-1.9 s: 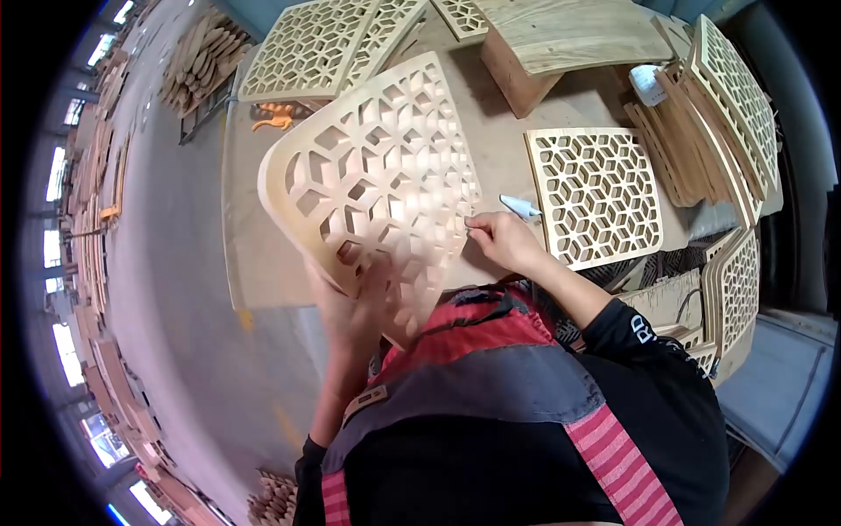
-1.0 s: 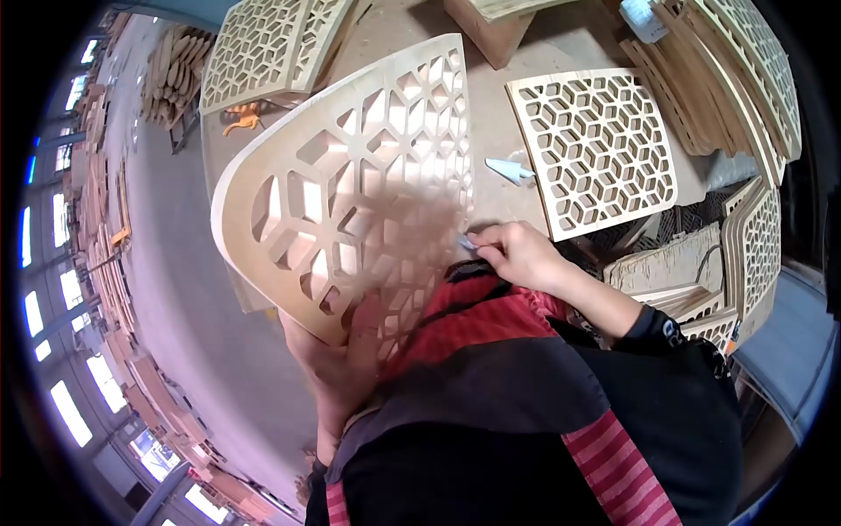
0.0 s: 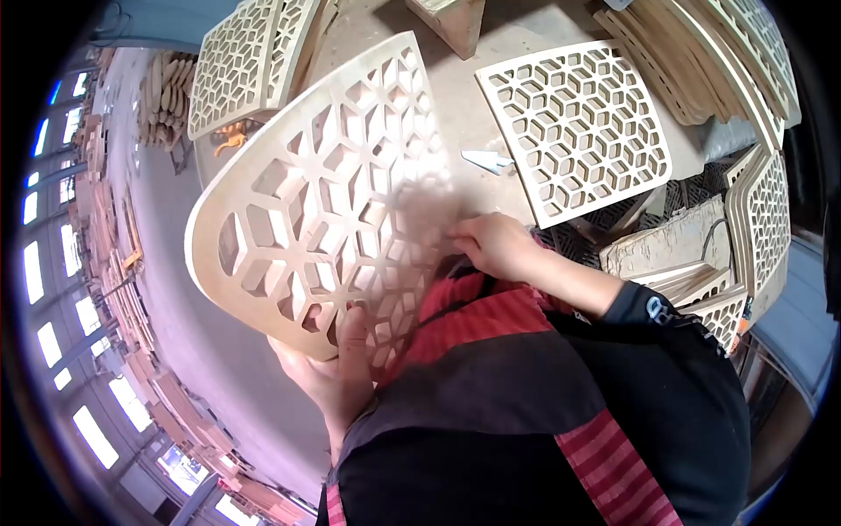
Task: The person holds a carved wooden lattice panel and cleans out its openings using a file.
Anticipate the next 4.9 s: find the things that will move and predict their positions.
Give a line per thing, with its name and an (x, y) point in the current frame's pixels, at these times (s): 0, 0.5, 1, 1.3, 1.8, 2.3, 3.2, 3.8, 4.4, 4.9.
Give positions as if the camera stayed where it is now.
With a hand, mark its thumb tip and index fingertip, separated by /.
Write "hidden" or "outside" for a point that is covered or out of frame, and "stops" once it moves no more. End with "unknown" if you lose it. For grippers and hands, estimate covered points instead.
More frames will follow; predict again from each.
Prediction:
curved wooden lattice panel: (335, 208) (338, 204) (336, 210) (344, 213) (295, 210) (297, 223) (314, 213) (295, 190) (259, 218) (228, 222)
file wrapped in pale blue sandpaper: (454, 238) (460, 237) (468, 241) (463, 238) (448, 217) (427, 218) (420, 209) (428, 185) (411, 183) (391, 181)
left hand: (350, 316)/(281, 289) (349, 309)/(287, 287) (348, 313)/(286, 291) (335, 308)/(275, 287) (275, 300)/(242, 284) (278, 306)/(250, 289) (286, 294)/(262, 274) (288, 275)/(259, 253) (258, 283)/(235, 266) (219, 274)/(197, 249)
right hand: (461, 244)/(454, 239) (478, 245)/(469, 238) (486, 247)/(476, 242) (481, 247)/(472, 237) (493, 224)/(480, 212) (470, 227)/(457, 216) (465, 222)/(457, 209) (470, 209)/(461, 187) (458, 205)/(447, 180) (441, 211)/(432, 187)

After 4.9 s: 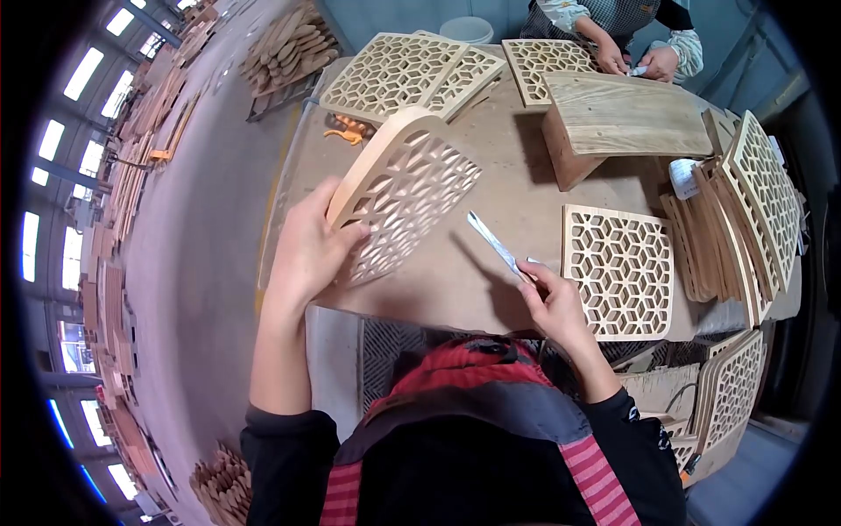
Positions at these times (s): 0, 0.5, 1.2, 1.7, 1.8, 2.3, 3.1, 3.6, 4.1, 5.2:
curved wooden lattice panel: (401, 197) (424, 191) (401, 199) (386, 203) (387, 202) (423, 187) (429, 178) (439, 196) (439, 187) (419, 181)
file wrapped in pale blue sandpaper: (499, 249) (498, 188) (401, 164) (389, 178) (411, 177) (439, 150) (442, 129) (449, 123) (452, 127) (425, 139)
left hand: (361, 226)/(355, 195) (397, 195)/(391, 166) (362, 232)/(346, 199) (358, 167)/(331, 147) (359, 166)/(332, 144) (415, 161)/(389, 139) (416, 125)/(398, 96) (436, 148)/(420, 117) (428, 136)/(418, 91) (396, 138)/(373, 115)
right hand: (522, 286)/(523, 268) (537, 240)/(527, 211) (436, 194)/(425, 161) (450, 220)/(438, 197) (480, 225)/(468, 201) (492, 204)/(486, 181) (492, 186)/(487, 185) (482, 163)/(474, 148) (495, 187)/(500, 177) (479, 187)/(483, 182)

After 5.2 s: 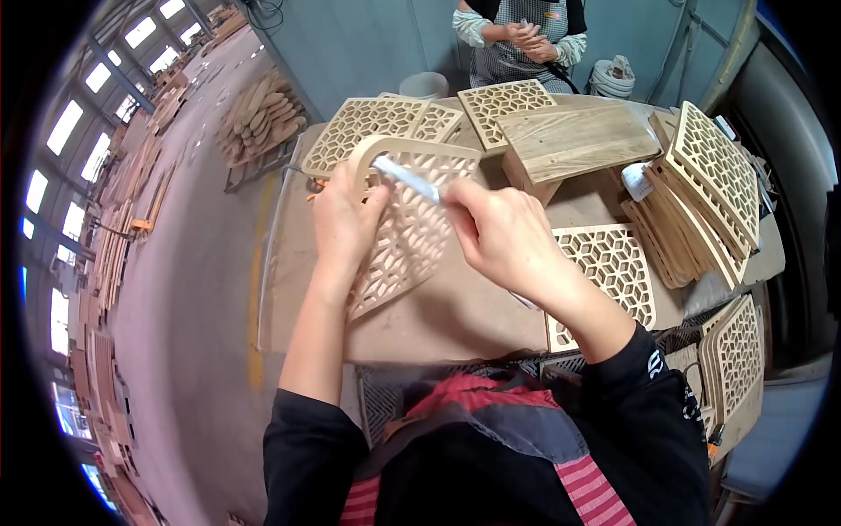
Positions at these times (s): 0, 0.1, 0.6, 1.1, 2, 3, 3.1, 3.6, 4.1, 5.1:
curved wooden lattice panel: (407, 221) (406, 222) (409, 215) (435, 224) (445, 224) (418, 220) (421, 219) (416, 219) (429, 218) (447, 214)
file wrapped in pale blue sandpaper: (413, 181) (410, 174) (416, 163) (442, 159) (450, 162) (461, 205) (451, 205) (445, 188) (433, 160) (457, 145)
left hand: (386, 188)/(364, 170) (390, 191)/(369, 172) (394, 177)/(374, 162) (431, 190)/(414, 164) (448, 184)/(433, 156) (400, 197)/(383, 178) (401, 198)/(387, 178) (399, 194)/(380, 174) (420, 187)/(399, 167) (443, 173)/(426, 156)
right hand: (457, 211)/(459, 208) (449, 200)/(448, 192) (460, 189)/(460, 189) (466, 179)/(467, 179) (478, 190)/(479, 191) (511, 243)/(511, 238) (501, 238)/(506, 238) (495, 205)/(498, 214) (457, 181)/(473, 195) (467, 158)/(486, 174)

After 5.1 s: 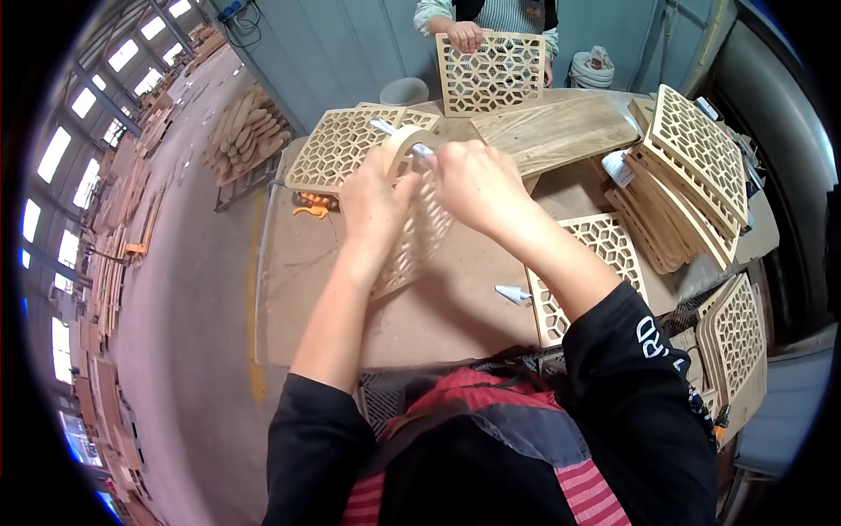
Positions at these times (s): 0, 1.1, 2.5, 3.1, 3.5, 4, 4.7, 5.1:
curved wooden lattice panel: (418, 217) (415, 214) (418, 218) (383, 218) (383, 224) (402, 224) stops
file wrapped in pale blue sandpaper: (420, 149) (417, 157) (415, 154) (447, 237) (426, 213) (402, 182) (406, 183) (412, 182)
left hand: (411, 178)/(393, 163) (407, 170)/(389, 150) (406, 183)/(391, 162) (359, 192)/(338, 181) (367, 208)/(341, 186) (398, 203)/(371, 170) (384, 185)/(361, 158) (392, 185)/(367, 161)
right hand: (431, 161)/(452, 175) (438, 174)/(457, 183) (427, 162)/(446, 176) (478, 253)/(496, 258) (468, 240)/(481, 249) (424, 207)/(435, 212) (444, 209)/(449, 220) (447, 208)/(451, 214)

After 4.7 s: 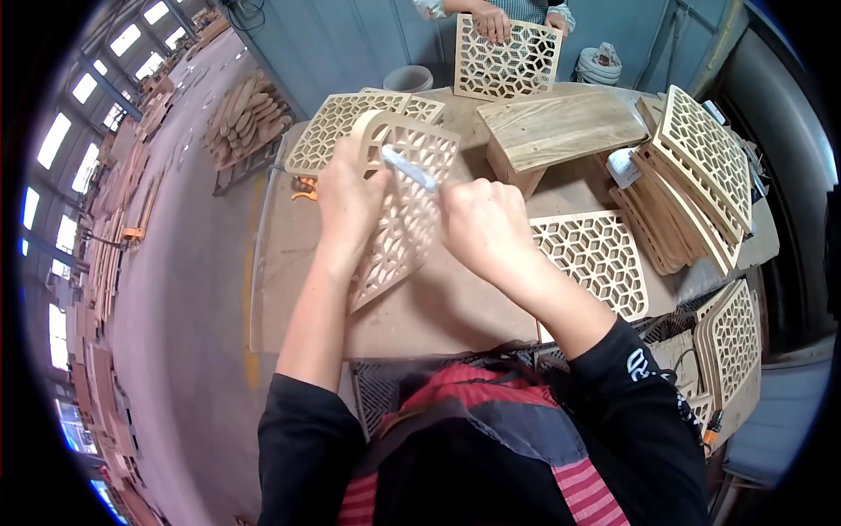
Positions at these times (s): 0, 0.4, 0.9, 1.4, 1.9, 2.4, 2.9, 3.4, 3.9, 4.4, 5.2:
curved wooden lattice panel: (402, 208) (408, 207) (416, 210) (420, 211) (422, 210) (433, 210) (431, 201) (444, 191) (399, 204) stops
file wrapped in pale blue sandpaper: (413, 171) (419, 170) (420, 165) (422, 163) (424, 170) (436, 167) (446, 171) (516, 183) (423, 174) (394, 171) (391, 164)
left hand: (389, 172)/(365, 143) (397, 172)/(372, 146) (409, 181)/(384, 153) (416, 187)/(392, 164) (417, 189)/(396, 160) (421, 193)/(407, 161) (419, 176)/(400, 147) (426, 170)/(403, 146) (382, 177)/(360, 148) (387, 189)/(379, 152) (392, 181)/(372, 151)
right hand: (452, 200)/(456, 211) (455, 198)/(459, 204) (446, 194)/(456, 197) (430, 174)/(446, 184) (441, 190)/(455, 199) (455, 184)/(461, 191) (472, 198)/(477, 203) (555, 218)/(546, 191) (467, 215)/(457, 195) (415, 198)/(407, 176) (419, 183)/(404, 164)

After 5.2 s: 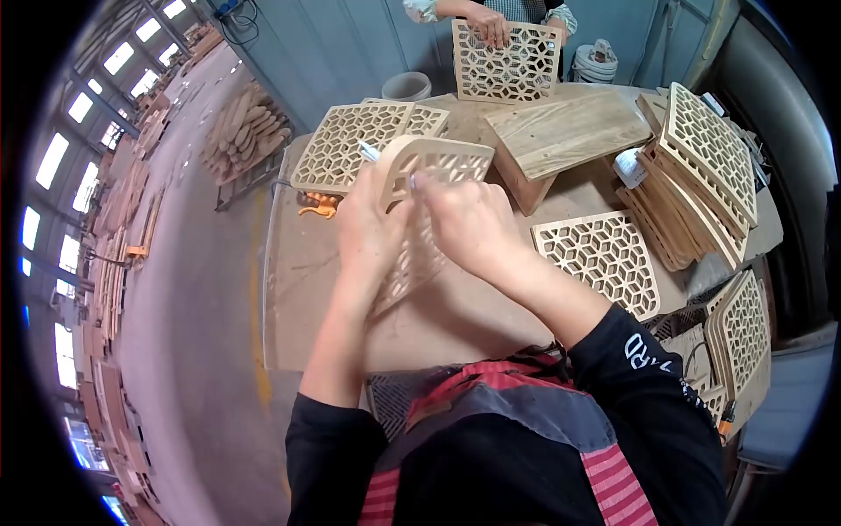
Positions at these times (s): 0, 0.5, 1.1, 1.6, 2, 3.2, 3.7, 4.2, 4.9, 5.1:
curved wooden lattice panel: (418, 221) (441, 218) (437, 227) (415, 227) (412, 231) (495, 277) (513, 280) (501, 287) (485, 296) (485, 296)
file wrapped in pale blue sandpaper: (410, 181) (444, 179) (447, 195) (477, 237) (475, 227) (505, 255) (505, 266) (506, 276) (516, 284) (511, 288)
left hand: (412, 199)/(390, 169) (432, 193)/(410, 164) (420, 200)/(400, 170) (389, 215)/(369, 189) (390, 225)/(365, 196) (468, 226)/(447, 209) (482, 273)/(482, 255) (462, 289)/(454, 273) (440, 294)/(429, 274) (438, 295)/(427, 276)
right hand: (440, 201)/(423, 181) (475, 204)/(466, 187) (489, 223)/(472, 201) (520, 259)/(507, 243) (517, 255)/(506, 234) (543, 274)/(538, 263) (527, 283)/(545, 289) (532, 294)/(557, 298) (566, 297)/(582, 299) (563, 302)/(578, 303)

